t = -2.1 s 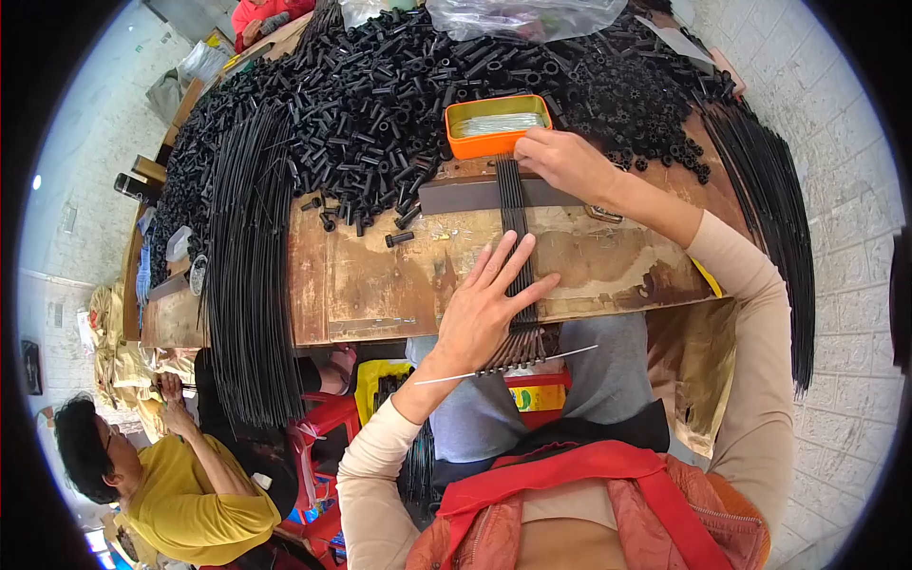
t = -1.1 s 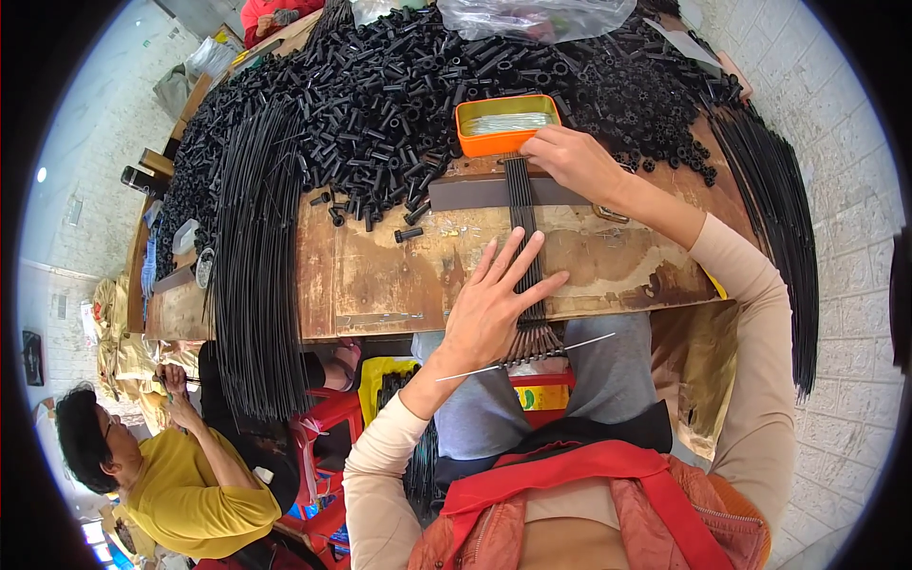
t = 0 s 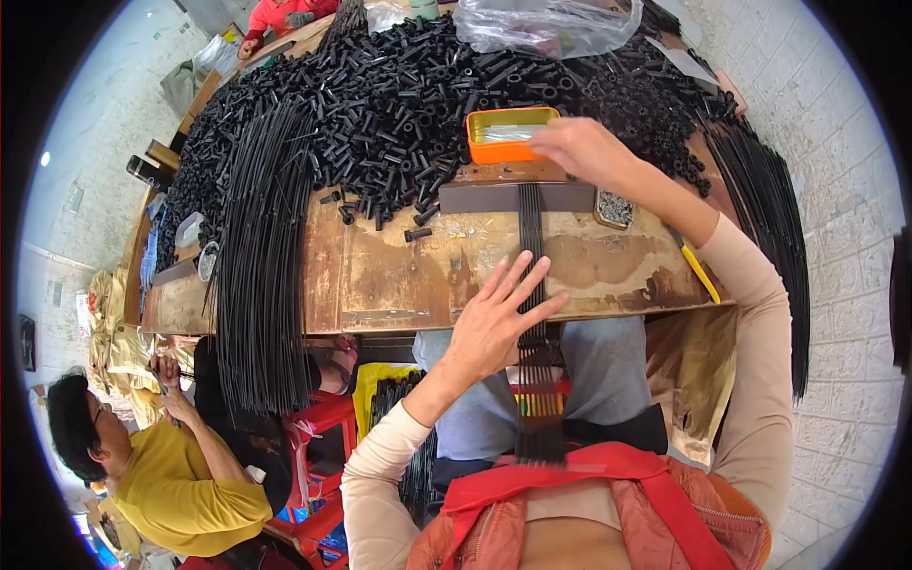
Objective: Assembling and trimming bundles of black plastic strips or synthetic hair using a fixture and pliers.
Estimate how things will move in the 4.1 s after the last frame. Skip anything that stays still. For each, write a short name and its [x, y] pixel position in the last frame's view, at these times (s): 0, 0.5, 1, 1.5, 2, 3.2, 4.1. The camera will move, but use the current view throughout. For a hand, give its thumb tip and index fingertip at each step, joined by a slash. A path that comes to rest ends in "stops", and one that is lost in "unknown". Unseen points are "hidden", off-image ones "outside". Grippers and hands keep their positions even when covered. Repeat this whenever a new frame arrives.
bundle of black umbrella ribs: [534, 311] [531, 336] [531, 337] [530, 336] [531, 337] [567, 268] [669, 351]
left hand: [513, 327]/[566, 295] [508, 327]/[567, 296] [508, 328]/[566, 296] [507, 328]/[566, 296] [507, 329]/[566, 296] [538, 237]/[555, 223] [596, 375]/[628, 357]
right hand: [549, 152]/[537, 142] [570, 183]/[549, 173] [564, 180]/[550, 173] [561, 180]/[554, 175] [554, 178]/[548, 172] [555, 346]/[540, 340] [689, 187]/[658, 255]

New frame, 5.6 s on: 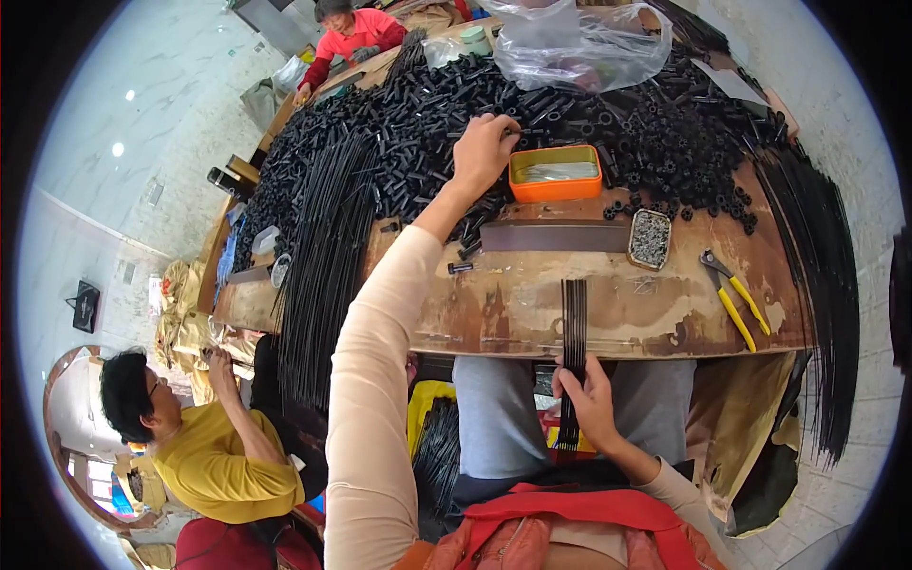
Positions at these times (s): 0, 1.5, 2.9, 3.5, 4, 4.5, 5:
bundle of black umbrella ribs: [573, 363] [576, 369] [569, 504] [563, 512] stops
long black plastic runner sleeve: hidden [490, 239] [485, 404] [478, 416] stops
short black plastic notch cap: hidden hidden [503, 375] [511, 392] stops
left hand: [513, 138]/[511, 129] [487, 245]/[484, 236] [504, 380]/[520, 375] [504, 402]/[515, 388] [511, 407]/[524, 392] [507, 406]/[513, 381] [507, 407]/[520, 388]
right hand: [563, 374]/[560, 361] [566, 367]/[558, 355] [548, 446]/[543, 440] stops

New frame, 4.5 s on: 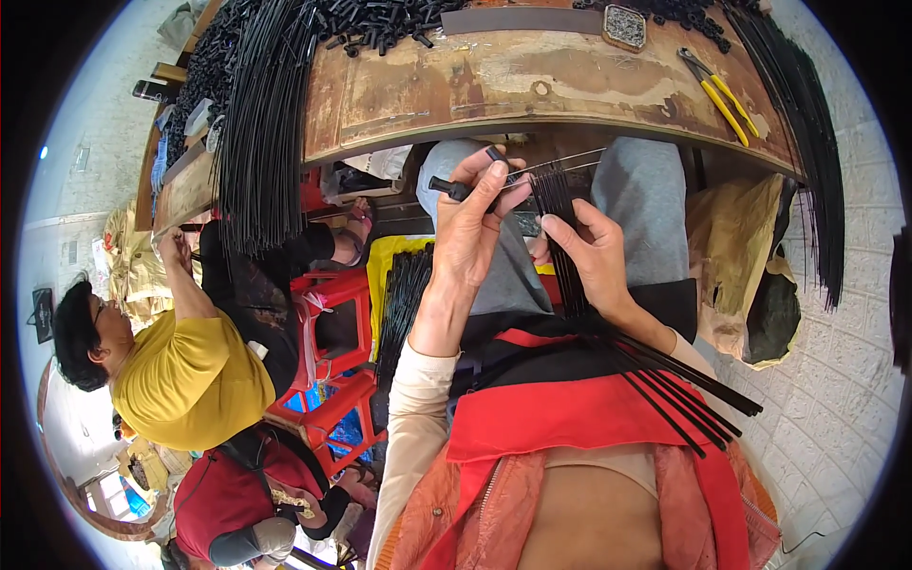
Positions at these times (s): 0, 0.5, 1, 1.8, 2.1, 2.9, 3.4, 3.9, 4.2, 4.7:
long black plastic runner sleeve: [459, 191] [460, 195] [464, 197] [459, 205] [464, 204] [484, 209] [473, 143] [486, 138] [490, 132] [497, 125]
short black plastic notch cap: [497, 158] [502, 160] [509, 161] [508, 163] [509, 162] [516, 168] [521, 161] [507, 173] [508, 168] [514, 162]
left hand: [495, 167]/[497, 147] [495, 169]/[506, 154] [500, 170]/[512, 153] [511, 186]/[509, 157] [513, 186]/[514, 155] [510, 187]/[536, 176] [506, 114]/[523, 95] [521, 120]/[545, 115] [507, 142]/[508, 124] [508, 142]/[508, 126]
right hand: [547, 221]/[541, 221] [545, 222]/[540, 222] [545, 222]/[542, 224] [538, 222]/[536, 218] [544, 212]/[538, 210] [550, 218]/[538, 217] [549, 212]/[529, 196] [538, 219]/[519, 202] [539, 215]/[520, 200] [543, 211]/[523, 186]

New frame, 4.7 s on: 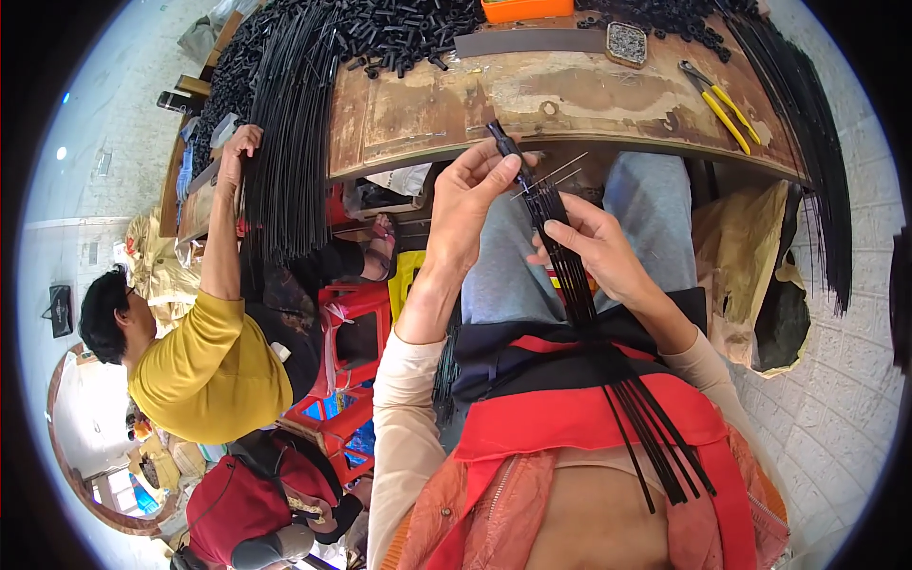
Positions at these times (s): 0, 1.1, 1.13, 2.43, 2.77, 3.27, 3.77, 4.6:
bundle of black umbrella ribs: [584, 325] [585, 325] [585, 326] [584, 326] [584, 326] [573, 303] [529, 235] [517, 210]
long black plastic runner sleeve: [506, 145] [517, 153] [517, 153] [507, 161] [508, 159] [511, 147] [484, 147] [477, 140]
thin silver wire: [553, 172] [555, 173] [555, 173] [550, 178] [553, 176] [551, 163] [543, 167] [531, 151]
left hand: [516, 161]/[516, 146] [519, 167]/[520, 143] [519, 167]/[518, 144] [516, 198]/[483, 157] [518, 196]/[487, 148] [523, 202]/[515, 172] [496, 196]/[486, 160] [499, 187]/[493, 148]
right hand: [550, 224]/[532, 202] [557, 221]/[539, 206] [557, 220]/[538, 205] [550, 225]/[530, 204] [551, 223]/[530, 206] [552, 212]/[528, 195] [538, 214]/[528, 197] [530, 200]/[524, 200]

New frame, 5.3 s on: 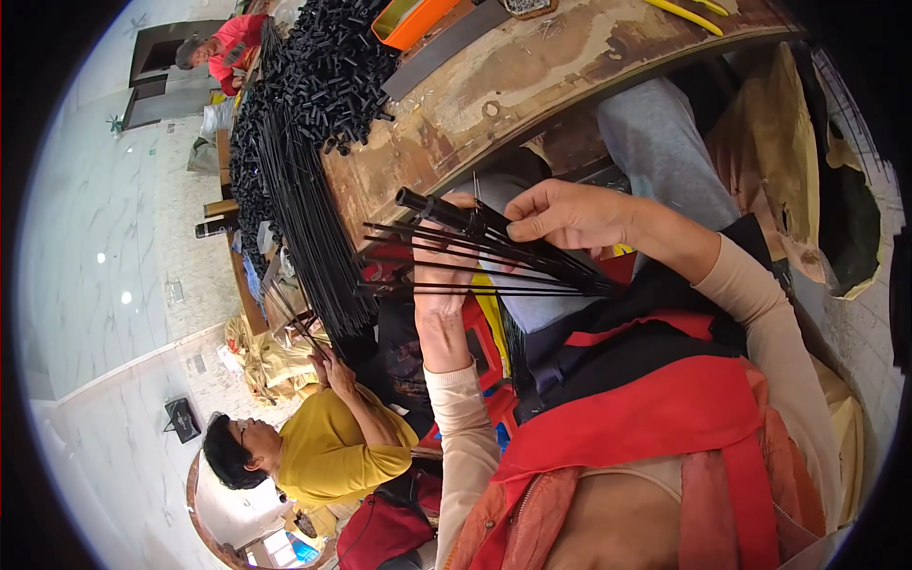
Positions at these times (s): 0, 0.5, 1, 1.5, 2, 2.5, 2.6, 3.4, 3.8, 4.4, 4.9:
bundle of black umbrella ribs: [506, 256] [460, 233] [481, 253] [483, 253] [484, 254] [482, 255] [484, 252] [543, 214] [517, 194] [516, 226] [516, 240]
yellow-handled pliers: [681, 9] [681, 9] [681, 9] [681, 9] [681, 9] [681, 9] [681, 9] outside [649, 168] [604, 171] [620, 213]
long black plastic runner sleeve: [433, 209] [415, 176] [432, 181] [431, 190] [431, 193] [431, 205] [432, 202] [527, 177] [494, 150] [501, 181] [507, 195]
thin silver wire: [478, 177] [474, 181] [480, 182] [483, 187] [481, 197] hidden hidden hidden [543, 167] [547, 198] [551, 216]
left hand: [475, 237]/[463, 200] [484, 208]/[459, 193] [484, 216]/[469, 198] [494, 210]/[484, 202] [491, 218]/[490, 199] [494, 225]/[504, 212] [497, 221]/[507, 207] [576, 206]/[564, 187] [549, 184]/[557, 158] [550, 219]/[554, 172] [564, 235]/[563, 185]
right hand: [513, 234]/[503, 240] [501, 219]/[495, 216] [506, 219]/[501, 210] [506, 221]/[508, 205] [511, 227]/[510, 222] [507, 227]/[477, 237] [509, 219]/[479, 228] [655, 5]/outside [648, 177]/[624, 165] [620, 168]/[564, 138] [632, 239]/[599, 193]

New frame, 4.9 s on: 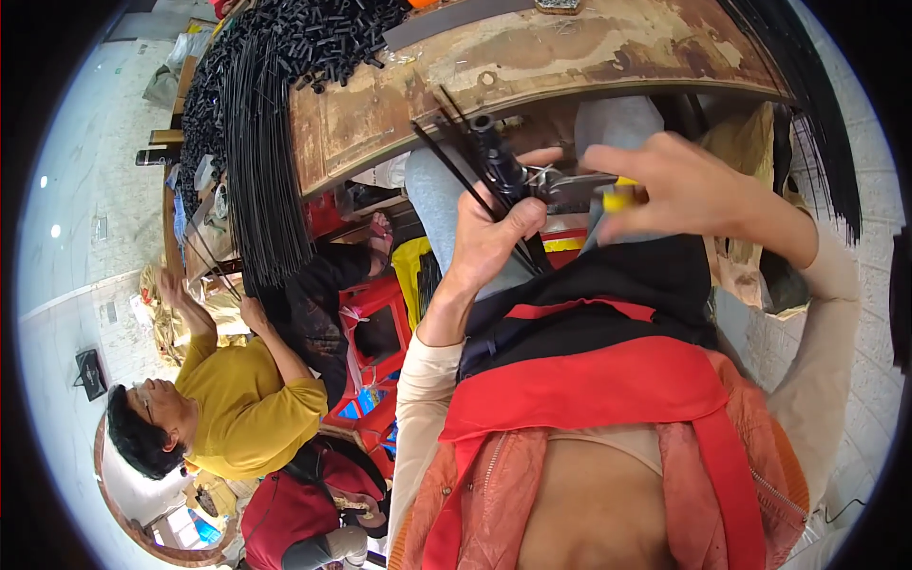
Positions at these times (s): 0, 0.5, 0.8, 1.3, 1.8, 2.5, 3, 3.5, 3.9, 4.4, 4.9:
bundle of black umbrella ribs: [493, 197] [500, 185] [502, 179] [490, 189] [490, 182] [482, 190] [484, 190] [489, 188] [491, 183] [482, 180] [482, 185]
yellow-handled pliers: [601, 191] [630, 206] [623, 172] [607, 218] [621, 185] [601, 166] [590, 167] [591, 182] [572, 161] [557, 163] [560, 169]
long black plastic runner sleeve: [496, 152] [506, 145] [496, 128] [488, 147] [484, 134] [478, 145] [480, 144] [490, 143] [480, 125] stops
thin silver wire: [533, 181] [540, 176] [537, 152] [531, 176] [525, 158] [518, 168] [517, 164] [524, 169] [512, 150] [502, 142] hidden
left hand: [544, 199]/[549, 157] [548, 196]/[557, 154] [538, 178]/[546, 141] [523, 197]/[531, 187] [528, 177]/[532, 177] [520, 188]/[523, 198] [522, 183]/[525, 193] [529, 193]/[529, 200] [527, 174]/[520, 178] [514, 162]/[513, 166] [515, 157]/[522, 130]
right hand: [607, 217]/[586, 169] [641, 241]/[636, 215] [628, 190]/[636, 146] [609, 191]/[633, 250] [592, 203]/[643, 230] [627, 166]/[579, 124] [619, 161]/[573, 119] [631, 229]/[588, 178] [611, 178]/[594, 127] [598, 181]/[591, 135] [602, 180]/[585, 138]

